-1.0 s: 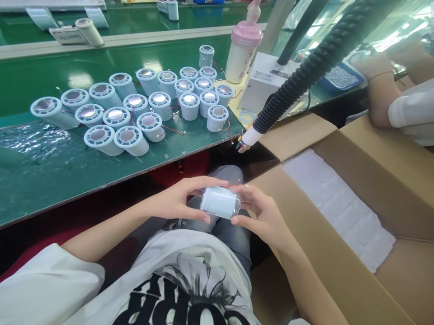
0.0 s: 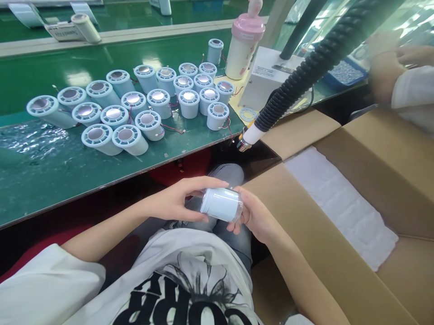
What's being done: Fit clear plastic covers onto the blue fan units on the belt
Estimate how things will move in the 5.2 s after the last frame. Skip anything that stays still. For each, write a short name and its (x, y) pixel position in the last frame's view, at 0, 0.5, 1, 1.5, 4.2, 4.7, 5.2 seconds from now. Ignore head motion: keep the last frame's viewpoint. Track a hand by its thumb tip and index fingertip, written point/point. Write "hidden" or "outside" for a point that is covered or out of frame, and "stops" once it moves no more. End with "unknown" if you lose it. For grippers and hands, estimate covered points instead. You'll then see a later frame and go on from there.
white packing sheet: (341, 205) (341, 205) (341, 205) (341, 205) outside outside outside
left hand: (207, 223)/(229, 185) (206, 227)/(229, 186) (211, 214)/(224, 179) (207, 226)/(228, 183) unknown
right hand: (238, 188)/(228, 199) (234, 181)/(222, 213) (233, 206)/(231, 188) (226, 224)/(223, 192) outside unknown

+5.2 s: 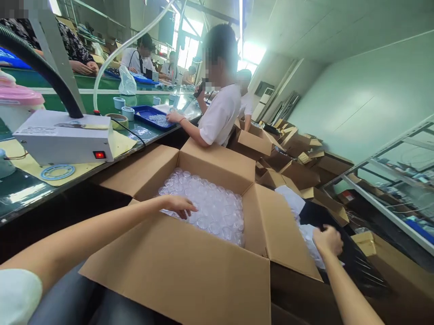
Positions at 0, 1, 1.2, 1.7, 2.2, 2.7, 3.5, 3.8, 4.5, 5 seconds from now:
white packing sheet: (313, 242) (297, 229) stops
thin translucent plastic film: (207, 206) (204, 197) (203, 195) (199, 196) (202, 199) (197, 191) (200, 194) (200, 197) (195, 190) (205, 210)
left hand: (197, 212)/(192, 214) (201, 189)/(200, 178) (198, 178)/(197, 182) (193, 170)/(190, 176) (194, 184)/(192, 184) (193, 173)/(191, 174) (191, 172)/(190, 173) (198, 185)/(196, 182) (190, 175)/(190, 174) (202, 201)/(202, 197)
right hand: (294, 206)/(296, 203) (201, 176)/(203, 177) (200, 176)/(201, 176) (207, 183)/(209, 183) (209, 186)/(211, 186) (203, 180)/(203, 181) (209, 194)/(212, 195) (201, 181)/(202, 185) (202, 194)/(200, 195) (202, 200)/(204, 201)

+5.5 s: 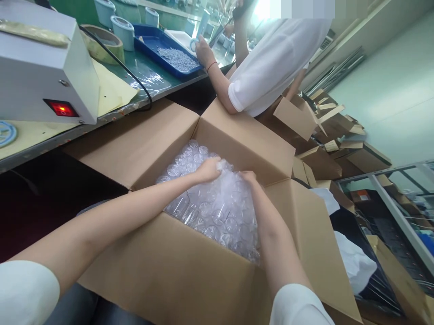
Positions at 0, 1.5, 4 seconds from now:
thin translucent plastic film: (228, 187) (246, 192) (240, 201)
left hand: (222, 173)/(222, 171) (238, 196)/(235, 193) (234, 227)/(232, 221)
right hand: (236, 168)/(238, 166) (248, 162)/(249, 168) (249, 182)/(249, 183)

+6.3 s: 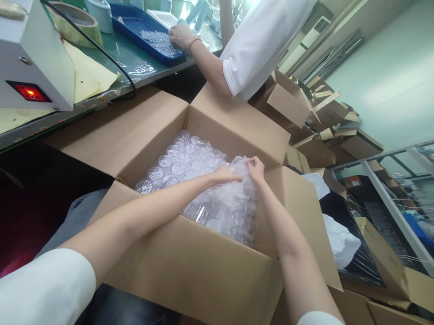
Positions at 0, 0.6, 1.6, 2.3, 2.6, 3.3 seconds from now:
thin translucent plastic film: (239, 180) (251, 191) (253, 202) (242, 204) (240, 202) (234, 186)
left hand: (242, 182)/(237, 182) (232, 188)/(232, 183) (237, 176)/(236, 174) (237, 179)/(235, 179) stops
right hand: (243, 160)/(245, 161) (258, 175)/(258, 174) (255, 185)/(253, 184) (251, 195)/(253, 198) (255, 193)/(255, 195) unknown

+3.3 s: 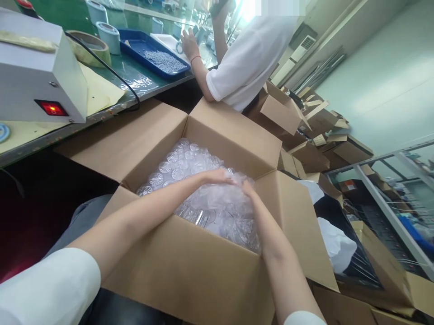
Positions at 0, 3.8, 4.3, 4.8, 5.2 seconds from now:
thin translucent plastic film: (232, 190) (233, 199) (231, 202) (227, 187) (234, 177)
left hand: (234, 184)/(233, 185) (238, 173)/(234, 174) unknown

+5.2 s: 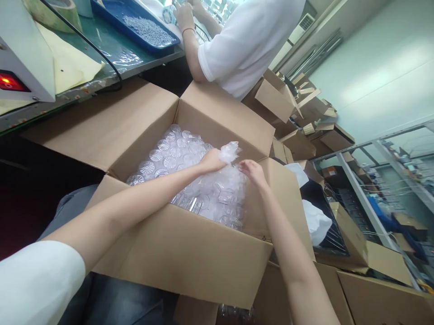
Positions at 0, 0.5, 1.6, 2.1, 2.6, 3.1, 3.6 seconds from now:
thin translucent plastic film: (227, 165) (229, 174) (232, 178) (232, 178) (233, 181) (232, 182) (231, 184)
left hand: (230, 162)/(229, 164) (228, 174)/(227, 172) (231, 180)/(236, 178) (225, 175)/(228, 174) (222, 181)/(223, 180) (222, 185)/(222, 182) unknown
right hand: (235, 163)/(233, 164) (229, 181)/(232, 182) (226, 187)/(226, 185) (219, 215)/(221, 213) (218, 215)/(219, 213) (219, 205)/(220, 203) (227, 191)/(228, 192)

